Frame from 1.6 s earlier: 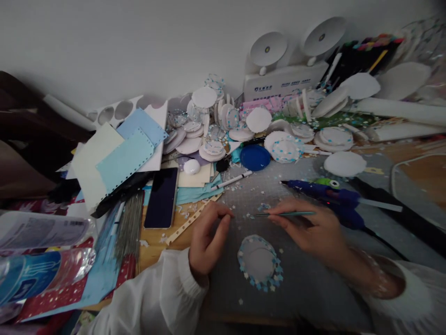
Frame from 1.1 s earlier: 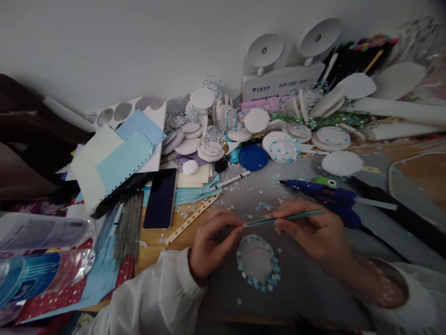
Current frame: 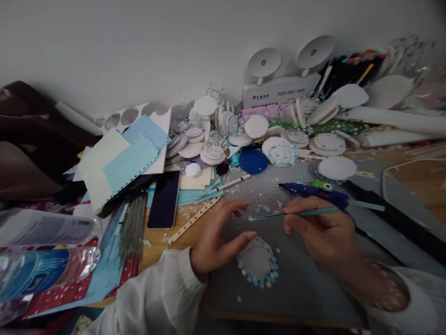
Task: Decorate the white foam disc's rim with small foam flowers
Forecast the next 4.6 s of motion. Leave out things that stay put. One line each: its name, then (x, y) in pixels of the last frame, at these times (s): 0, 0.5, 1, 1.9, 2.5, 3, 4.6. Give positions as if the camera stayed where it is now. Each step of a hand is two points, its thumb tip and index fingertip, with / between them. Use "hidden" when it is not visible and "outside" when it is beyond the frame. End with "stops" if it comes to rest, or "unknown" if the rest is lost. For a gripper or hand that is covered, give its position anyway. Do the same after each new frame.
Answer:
white foam disc with flower-trimmed rim: (257, 261) (257, 261) (257, 261) (254, 250) stops
teal tweezers: (295, 213) (426, 238) (328, 292) (216, 287) (225, 254) (229, 250) (230, 266)
blue hot glue gun: (321, 197) (321, 197) (321, 197) (321, 197) (321, 200) (330, 181) hidden
small white foam flower: (251, 218) (328, 218) (285, 247) (216, 230) (232, 220) (244, 211) (252, 227)
left hand: (252, 231)/(249, 212) (225, 211)/(226, 215) (241, 245)/(228, 266) (222, 250)/(220, 271) (235, 221)/(229, 239) (245, 225)/(236, 242) (251, 240)/(234, 258)
right hand: (286, 214)/(288, 215) (399, 230)/(395, 234) (344, 317)/(323, 328) (277, 270)/(270, 265) (321, 215)/(334, 208) (309, 198)/(336, 199) unknown

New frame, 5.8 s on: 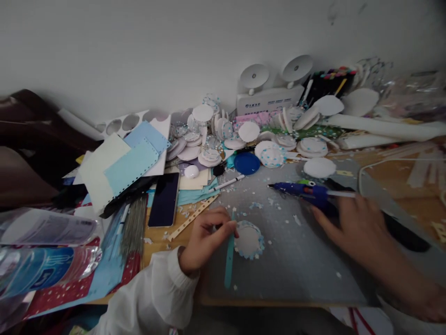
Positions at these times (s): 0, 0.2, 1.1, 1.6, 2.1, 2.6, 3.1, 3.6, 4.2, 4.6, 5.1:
teal tweezers: (231, 251) (239, 258) (306, 225) (301, 227) (299, 229) (299, 227) (298, 229) (298, 226) (291, 225) (303, 206) (295, 207)
small white foam flower: (234, 210) (239, 210) (261, 210) (257, 227) (256, 227) (257, 227) (258, 228) hidden hidden hidden hidden
left hand: (239, 221)/(239, 241) (245, 224)/(247, 243) (261, 269)/(256, 224) (259, 263)/(251, 225) (258, 262)/(252, 224) (258, 263)/(253, 224) (260, 267)/(254, 225) (259, 266)/(253, 226) (258, 271)/(255, 229) stops
right hand: (313, 208)/(330, 202) (326, 228)/(332, 219) (289, 214)/(300, 218) (284, 217)/(297, 220) (281, 219)/(293, 223) (282, 218)/(293, 222) (281, 219)/(292, 223) (283, 219)/(293, 223) (282, 217)/(288, 222) (293, 198)/(298, 205) (275, 203)/(278, 201)

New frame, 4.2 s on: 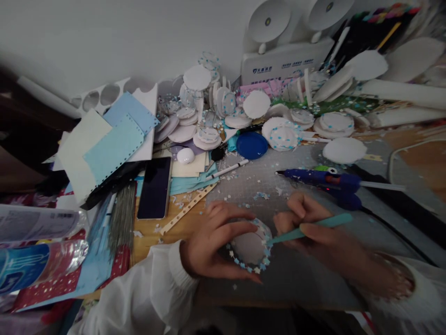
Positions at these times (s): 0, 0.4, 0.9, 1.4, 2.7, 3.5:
teal tweezers: (311, 229) (330, 205) (315, 203) (288, 208) (273, 208) (280, 208)
left hand: (263, 280)/(261, 231) (264, 284)/(260, 229) (265, 280)/(263, 226) (200, 200)/(207, 206) (209, 207)/(195, 232) (220, 210)/(221, 220)
right hand: (300, 220)/(303, 222) (317, 194)/(320, 201) (287, 197)/(291, 195) (272, 206)/(291, 207) (260, 207)/(280, 207) (266, 208)/(291, 211)

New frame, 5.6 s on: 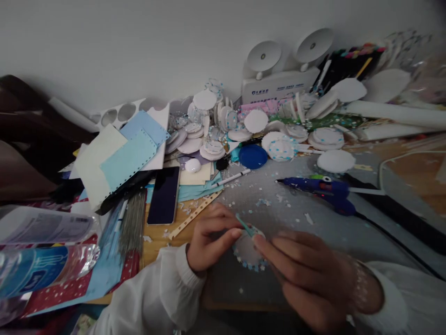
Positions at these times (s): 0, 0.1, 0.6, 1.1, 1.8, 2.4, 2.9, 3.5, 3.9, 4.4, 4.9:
teal tweezers: (251, 233) (240, 227) (224, 232) (230, 234) (235, 253) (238, 258) (237, 260) (238, 261) (241, 258) (260, 276) hidden
blue hot glue gun: (321, 189) (321, 189) (321, 189) (321, 189) (308, 194) (309, 206) (310, 207) (315, 208) (319, 187) stops
left hand: (243, 232)/(254, 230) (242, 234)/(254, 235) (222, 205)/(226, 221) (234, 211)/(236, 228) (247, 228)/(242, 248) (252, 234)/(244, 252) (253, 234)/(245, 254) (254, 235)/(245, 255) (252, 231)/(248, 251) (253, 228)/(262, 251) (268, 231)/(268, 259)
right hand: (277, 270)/(283, 290) (265, 281)/(263, 294) (295, 260)/(288, 274) (342, 208)/(355, 199) (298, 208)/(314, 214) (300, 218)/(315, 227) (301, 219)/(318, 230) (301, 211)/(309, 211) (317, 196)/(330, 196) (324, 251)/(322, 237) unknown

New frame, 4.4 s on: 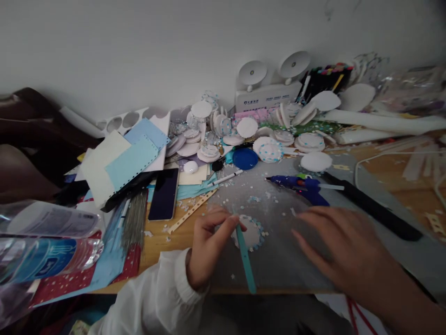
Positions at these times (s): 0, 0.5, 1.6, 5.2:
white foam disc with flower-trimmed rim: (249, 234) (249, 234) (249, 244) (247, 221)
teal tweezers: (244, 253) hidden (277, 205) (298, 194)
left hand: (239, 215)/(247, 234) (251, 216)/(252, 240) (243, 225)/(246, 227) (185, 220)/(247, 221)

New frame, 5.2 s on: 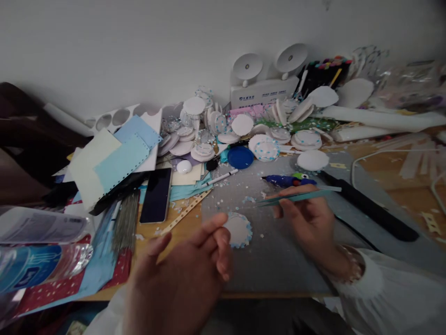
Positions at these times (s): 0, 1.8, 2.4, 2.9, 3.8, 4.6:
white foam disc with flower-trimmed rim: (238, 230) (240, 267) (243, 262) (242, 245) (246, 247) (245, 238)
teal tweezers: (293, 197) (357, 263) (287, 268) (280, 243) (276, 235) (278, 238)
left hand: (170, 230)/(238, 229) (265, 303)/(236, 253) (262, 301)/(239, 244) (259, 274)/(240, 228) (253, 259)/(252, 238) (237, 229)/(236, 236)
right hand: (281, 200)/(283, 198) (334, 270)/(324, 264) (262, 269)/(255, 267) (258, 247)/(263, 257) (256, 237)/(268, 253) (256, 240)/(264, 256)

